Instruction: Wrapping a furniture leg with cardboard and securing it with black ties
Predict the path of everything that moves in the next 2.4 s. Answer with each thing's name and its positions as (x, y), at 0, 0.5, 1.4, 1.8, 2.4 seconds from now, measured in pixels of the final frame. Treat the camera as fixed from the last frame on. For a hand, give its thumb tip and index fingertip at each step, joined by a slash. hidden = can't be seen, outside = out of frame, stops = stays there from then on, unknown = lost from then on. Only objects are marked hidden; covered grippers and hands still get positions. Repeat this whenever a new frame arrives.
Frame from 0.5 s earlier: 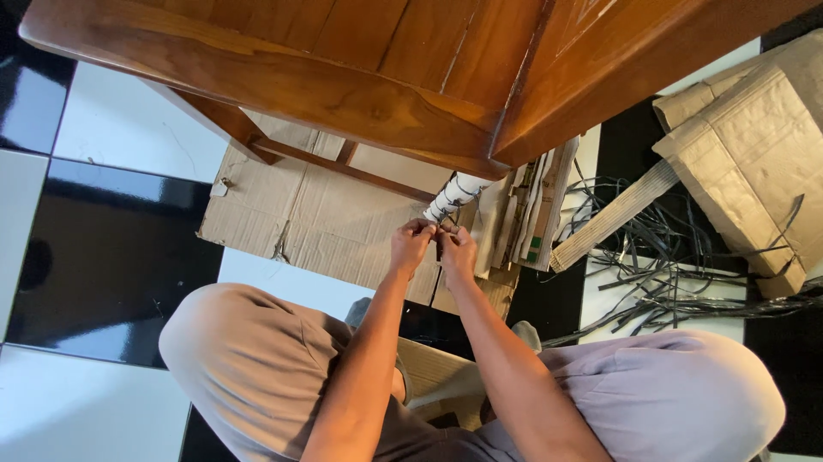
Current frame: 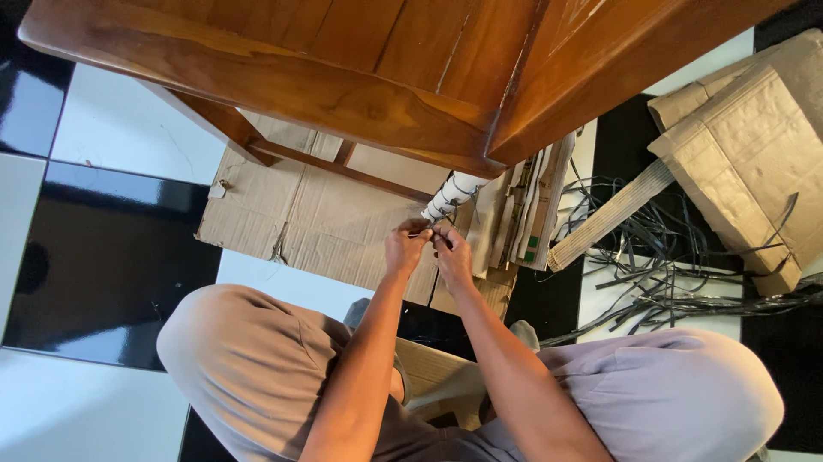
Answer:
left hand: (430, 232)/(427, 226) (431, 230)/(427, 228) (431, 229)/(423, 223) (441, 226)/(433, 225) (442, 246)/(442, 242)
right hand: (435, 237)/(430, 230) (443, 237)/(444, 231) (439, 246)/(440, 245) (439, 254)/(437, 250) (448, 271)/(452, 267)

